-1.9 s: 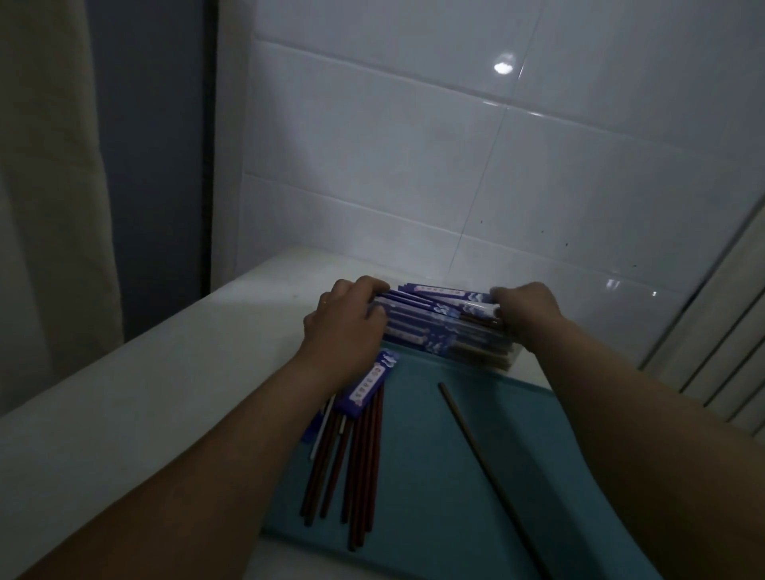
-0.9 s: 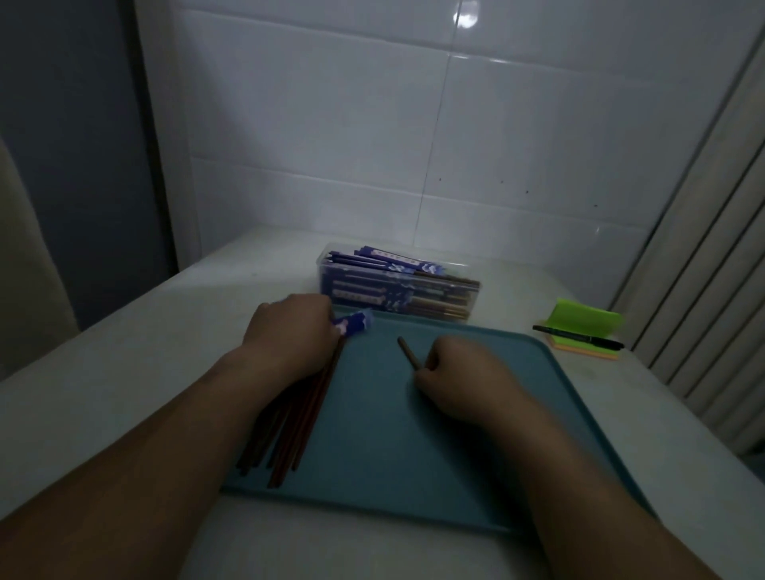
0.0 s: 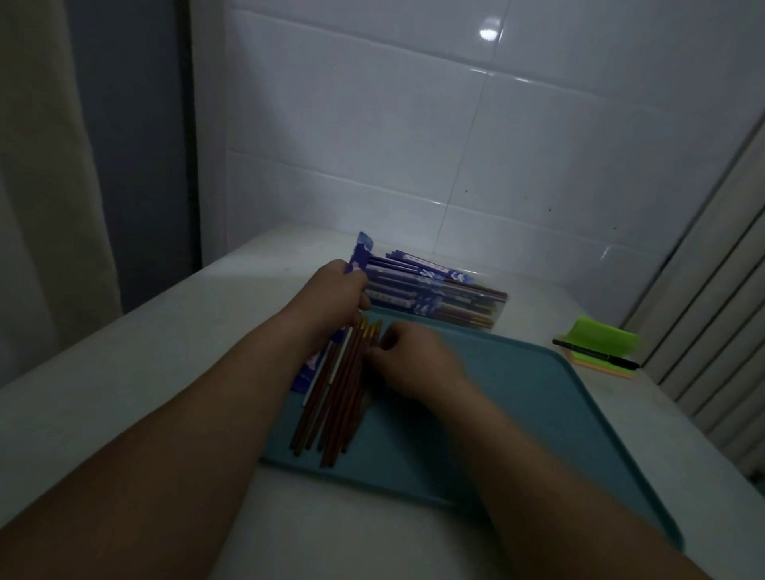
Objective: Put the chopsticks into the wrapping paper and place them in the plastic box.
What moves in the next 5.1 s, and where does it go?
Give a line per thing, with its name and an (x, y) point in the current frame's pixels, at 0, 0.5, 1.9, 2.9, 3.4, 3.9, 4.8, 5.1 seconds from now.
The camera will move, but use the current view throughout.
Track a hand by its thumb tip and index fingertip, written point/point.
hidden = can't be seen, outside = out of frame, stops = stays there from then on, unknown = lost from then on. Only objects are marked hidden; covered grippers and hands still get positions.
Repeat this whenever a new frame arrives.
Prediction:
brown wooden chopstick: (429, 378) (425, 414) stops
blue paper chopstick sleeve: (356, 263) (354, 265) (423, 338) (425, 332) (414, 332) (428, 331) (423, 343) (419, 347)
pair of red gold-ended chopsticks: (350, 397) (363, 407) (505, 335) (533, 328) (551, 321) (530, 316) (469, 335) (461, 338)
left hand: (359, 274)/(369, 283) (359, 279)/(368, 285) (430, 354)/(424, 374) (443, 341)/(440, 334) (425, 344)/(426, 331) (443, 339)/(435, 341) (434, 337)/(424, 348) (428, 332)/(418, 349)
right hand: (367, 349)/(383, 358) (351, 352)/(371, 359) (495, 316)/(486, 329) (511, 311)/(506, 325) (530, 304)/(528, 316) (502, 298)/(488, 307) (533, 305)/(512, 316) (514, 312)/(488, 323)

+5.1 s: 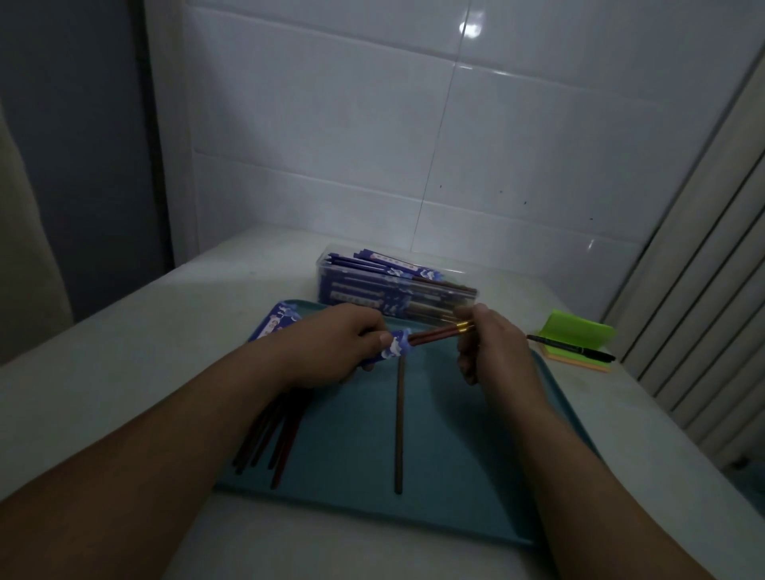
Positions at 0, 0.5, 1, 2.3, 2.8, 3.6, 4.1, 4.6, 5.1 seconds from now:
brown wooden chopstick: (399, 419) (399, 419) (399, 419) (399, 419) (389, 407) (388, 417) stops
blue paper chopstick sleeve: (382, 348) (370, 337) (390, 261) (368, 268) stops
pair of red gold-ended chopsticks: (428, 336) (416, 335) (457, 272) (422, 274) (427, 278) stops
blue paper chopstick sleeve: (279, 321) (279, 321) (279, 321) (279, 321) (279, 321) (255, 333) (259, 313) (329, 318) (363, 329)
pair of red gold-ended chopsticks: hidden hidden (298, 399) (298, 399) (298, 399) (308, 409) (348, 408) (402, 356) (455, 332)
left hand: (389, 331)/(378, 350) (369, 316)/(363, 333) (330, 270)/(344, 262) (328, 269)/(341, 264) (292, 292)/(309, 293) (280, 338)/(267, 339) (288, 315)/(271, 318) (347, 331)/(338, 344) (375, 344)/(364, 367)
right hand: (480, 308)/(455, 320) (463, 318)/(457, 331) (504, 271)/(498, 277) (445, 263)/(442, 268) (382, 364)/(385, 357) (296, 356)/(308, 349) (323, 367)/(333, 355) (406, 335)/(406, 336) (439, 321)/(431, 328)

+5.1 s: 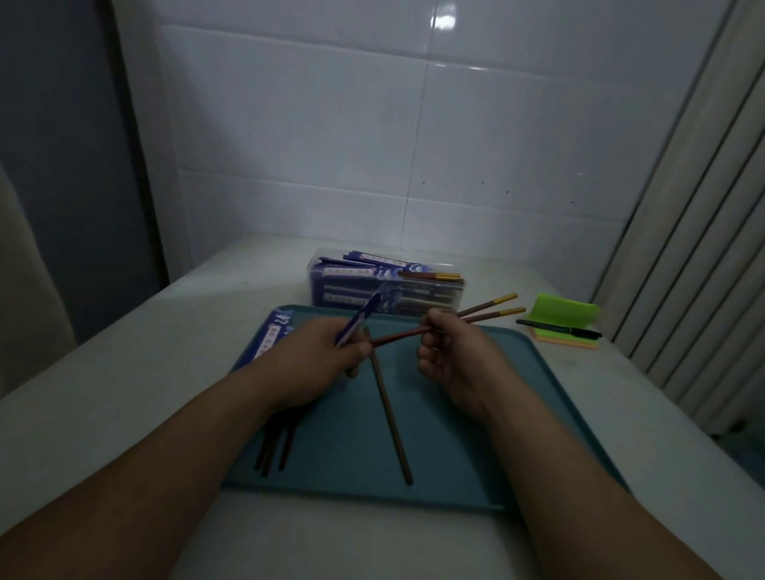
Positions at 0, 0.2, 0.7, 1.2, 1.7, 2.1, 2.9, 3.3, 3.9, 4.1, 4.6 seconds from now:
blue paper chopstick sleeve: (354, 326) (347, 314) (343, 311) (367, 307) (362, 324) (353, 337) (366, 337) (366, 339) (359, 341) (355, 344) (365, 326)
pair of red gold-ended chopsticks: (442, 323) (440, 325) (439, 325) (471, 320) (482, 307) (490, 298) (441, 317) (422, 328) (404, 333) (401, 333) (411, 326)
left hand: (369, 341)/(360, 363) (361, 324)/(366, 361) (366, 329)/(370, 340) (363, 308)/(385, 321) (379, 329)/(381, 330) (373, 346)/(373, 331) (374, 335)/(371, 341) (372, 336)/(372, 336) (366, 337)/(368, 335) (375, 349)/(373, 335) (377, 328)/(379, 307)
right hand: (429, 314)/(421, 322) (437, 311)/(427, 321) (427, 310)/(418, 322) (448, 309)/(439, 321) (462, 295)/(453, 309) (467, 286)/(458, 299) (451, 291)/(441, 308) (458, 291)/(445, 314) (452, 302)/(427, 319) (444, 311)/(430, 324) (447, 315)/(439, 326)

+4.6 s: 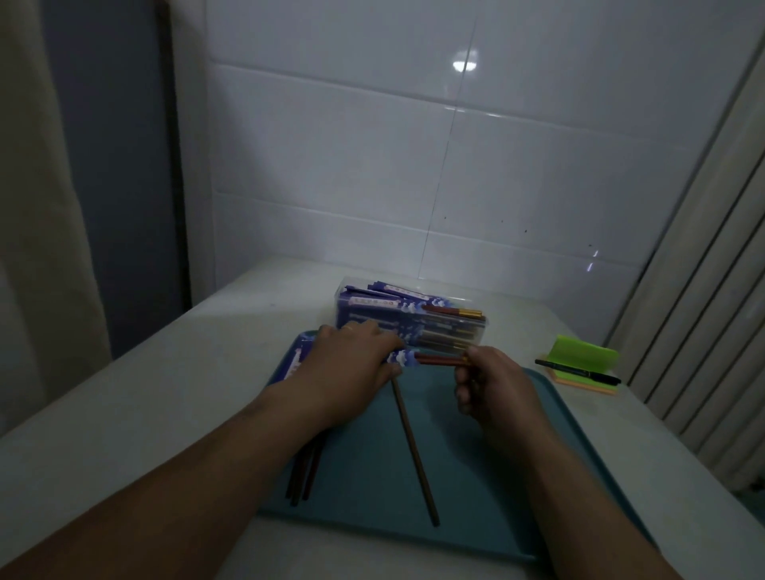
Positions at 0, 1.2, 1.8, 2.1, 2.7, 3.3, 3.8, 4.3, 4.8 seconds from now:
brown wooden chopstick: (414, 445) (414, 445) (414, 445) (410, 420) (404, 376) (400, 392) (407, 384) (392, 389) (432, 347)
brown wooden chopstick: hidden (320, 421) (320, 421) (320, 421) (399, 387) (396, 420) (396, 420) (380, 391) (429, 343)
blue paper chopstick sleeve: (390, 358) (378, 282) (379, 288) stops
pair of red gold-ended chopsticks: (433, 360) (433, 297) (438, 303) stops
pair of red gold-ended chopsticks: hidden (306, 431) (306, 431) (306, 431) (387, 428) (377, 449) (375, 456) (391, 431) (391, 431)
white chopstick: hidden (310, 394) (310, 394) (310, 394) (378, 390) (386, 394) stops
left hand: (401, 360)/(402, 338) (325, 308)/(338, 313) (325, 331)/(328, 336) (341, 378)/(322, 370) (361, 372)/(357, 358) (370, 386)/(346, 382) (376, 382)/(349, 388) (377, 349)/(362, 374) (396, 350)/(394, 374)
right hand: (469, 351)/(460, 362) (455, 288)/(474, 298) (414, 336)/(415, 348) (357, 378)/(356, 378) (408, 381)/(417, 389) (405, 404)/(430, 412) (405, 376)/(406, 395) (378, 360)/(383, 372) (428, 337)/(427, 340)

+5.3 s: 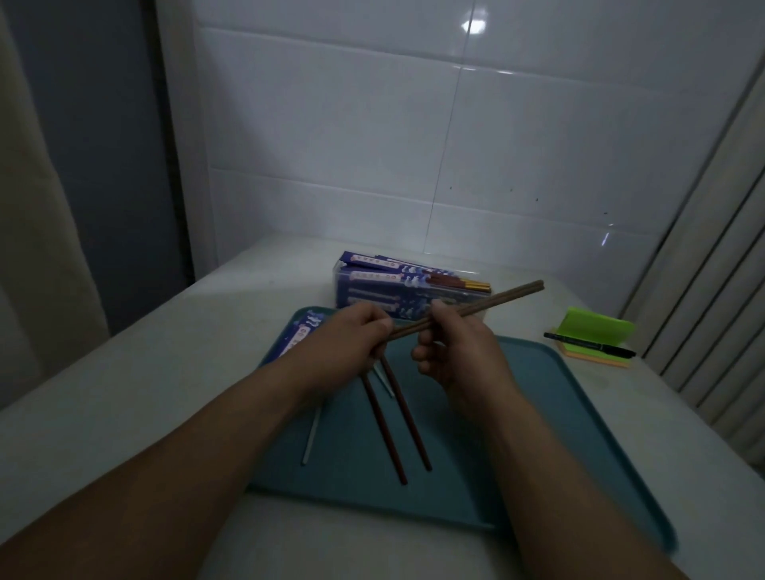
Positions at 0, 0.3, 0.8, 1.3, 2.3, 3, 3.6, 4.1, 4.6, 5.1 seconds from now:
brown wooden chopstick: (463, 312) (462, 323) (458, 324) (466, 318) (517, 303) (450, 317) (416, 334) (415, 336) (449, 308) (441, 255)
brown wooden chopstick: (461, 309) (461, 319) (457, 320) (465, 314) (517, 299) (450, 313) (416, 330) (415, 333) (449, 304) (441, 253)
blue paper chopstick sleeve: (299, 336) (298, 363) (328, 329) (399, 328) (380, 326) (379, 331) (377, 337) (372, 339) (383, 293) (389, 253)
left hand: (389, 321)/(390, 336) (314, 323)/(298, 317) (327, 321)/(310, 326) (392, 332)/(384, 349) (389, 336)/(394, 313) (385, 330)/(377, 336) (383, 334)/(377, 341) (392, 349)/(386, 330) (370, 297)/(360, 269) (338, 282)/(335, 265)
right hand: (432, 302)/(424, 315) (443, 310)/(434, 321) (441, 312)/(430, 322) (443, 309)/(436, 323) (496, 287)/(489, 304) (504, 287)/(493, 305) (481, 306)/(457, 314) (466, 310)/(460, 326) (499, 305)/(489, 311) (483, 244)/(476, 254)

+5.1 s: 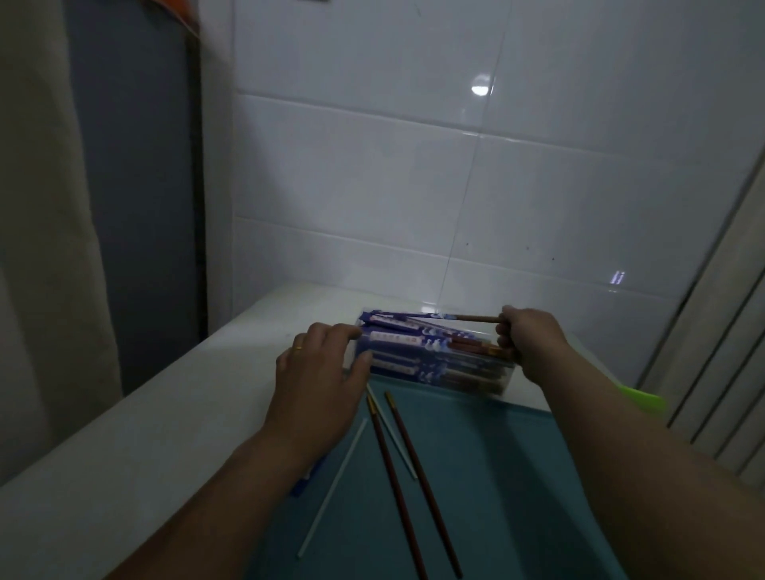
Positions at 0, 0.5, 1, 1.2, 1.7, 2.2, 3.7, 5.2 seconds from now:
brown wooden chopstick: (461, 318) (456, 331) stops
brown wooden chopstick: (461, 317) (456, 329) stops
pair of red gold-ended chopsticks: (409, 488) (409, 488) (409, 488) (409, 488) (411, 479) (410, 484) (466, 403) (522, 379)
blue paper chopstick sleeve: (306, 478) (306, 478) (306, 478) (306, 478) (306, 478) (306, 478) (306, 478) (438, 427)
left hand: (362, 351)/(359, 332) (363, 353)/(361, 334) (341, 381)/(341, 387) (371, 435)/(346, 436) (408, 447)/(375, 453) (417, 451)/(384, 444) (438, 408)/(438, 427) (398, 409)/(408, 423)
right hand: (504, 310)/(498, 320) (492, 324)/(496, 329) (422, 408)/(431, 420) (412, 453)/(419, 448) (422, 452)/(439, 457) (424, 456)/(453, 479) (452, 391)/(449, 407) (495, 384)/(489, 410)

